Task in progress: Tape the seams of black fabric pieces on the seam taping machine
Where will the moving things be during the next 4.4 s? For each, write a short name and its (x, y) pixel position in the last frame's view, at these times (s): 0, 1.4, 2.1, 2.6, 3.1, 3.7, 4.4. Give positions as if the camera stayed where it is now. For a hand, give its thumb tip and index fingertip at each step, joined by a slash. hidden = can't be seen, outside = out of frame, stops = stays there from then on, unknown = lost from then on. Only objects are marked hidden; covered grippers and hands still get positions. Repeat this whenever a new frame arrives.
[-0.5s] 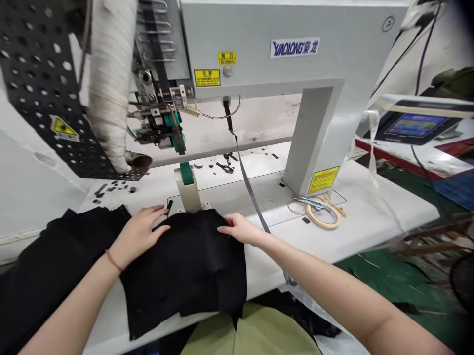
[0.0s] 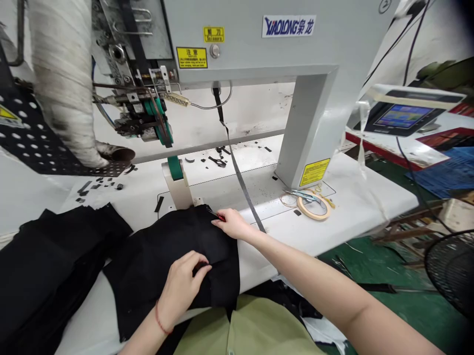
red-handled thread snips: (218, 216) (214, 260) (219, 211) (240, 247) (75, 200) (202, 216) (205, 177)
black fabric piece: (174, 264) (168, 265) (176, 264) (162, 288) (3, 301) outside outside
black fabric piece: (205, 205) (205, 205) (205, 205) (205, 205) (205, 205) (205, 205) (188, 250)
left hand: (207, 263)/(209, 266) (204, 255)/(206, 262) (141, 307)/(146, 302) (120, 277)/(126, 263) outside (145, 252)/(156, 249) (170, 229)/(181, 222)
right hand: (213, 221)/(221, 224) (207, 267)/(216, 264) (212, 216)/(214, 203) (208, 228)/(201, 223) (64, 207)/(70, 212) (200, 227)/(199, 221) (194, 177)/(193, 177)

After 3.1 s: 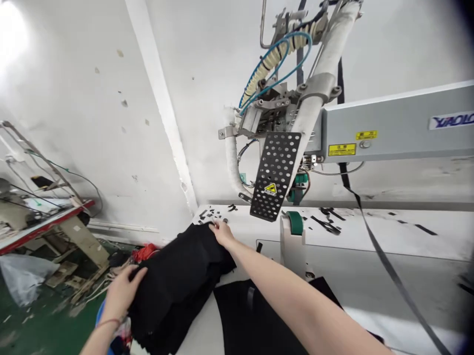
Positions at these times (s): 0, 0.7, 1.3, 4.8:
red-handled thread snips: (216, 225) (320, 292) (337, 246) (349, 212)
black fabric piece: (178, 276) (208, 251) stops
black fabric piece: (256, 320) (256, 320) (304, 331) (295, 229)
left hand: (144, 269)/(141, 271) (265, 298)/(273, 302) (285, 287)/(297, 285) unknown
right hand: (211, 228)/(211, 232) (318, 306)/(316, 297) (322, 242)/(319, 241) (332, 199)/(327, 211)

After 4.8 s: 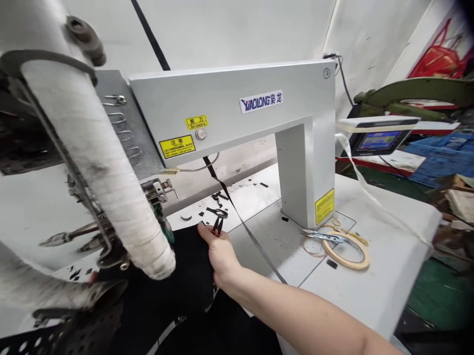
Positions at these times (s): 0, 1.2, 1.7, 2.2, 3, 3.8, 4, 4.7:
red-handled thread snips: (218, 228) (199, 210) (209, 256) (261, 339) outside outside (276, 329) outside
black fabric piece: (174, 286) hidden hidden outside outside outside outside outside
right hand: (199, 222)/(201, 234) (188, 208)/(194, 212) (209, 267)/(205, 258) outside outside outside (267, 344)/(256, 308) outside

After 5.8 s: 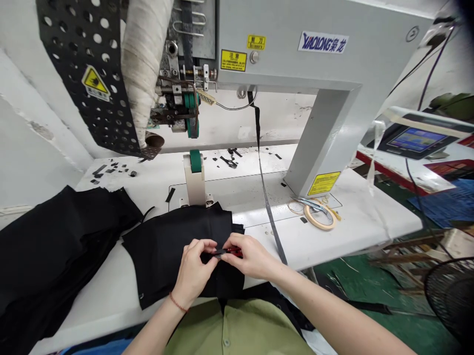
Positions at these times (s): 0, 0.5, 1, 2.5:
red-handled thread snips: (228, 251) (237, 229) (229, 209) (223, 175)
black fabric piece: (181, 251) (185, 252) (194, 254) (55, 217)
left hand: (216, 255)/(216, 246) (219, 256)/(215, 242) (162, 264)/(168, 255) (147, 234)/(154, 228)
right hand: (224, 256)/(225, 253) (229, 232)/(229, 234) (227, 211)/(225, 211) (215, 173)/(212, 177)

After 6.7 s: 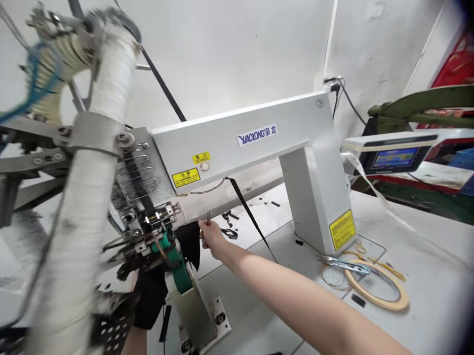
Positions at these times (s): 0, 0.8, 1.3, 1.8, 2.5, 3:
red-handled thread snips: (208, 220) outside (249, 350) (254, 342) outside outside
black fabric piece: (167, 271) outside outside outside outside outside
right hand: (199, 218)/(201, 223) outside outside outside outside outside

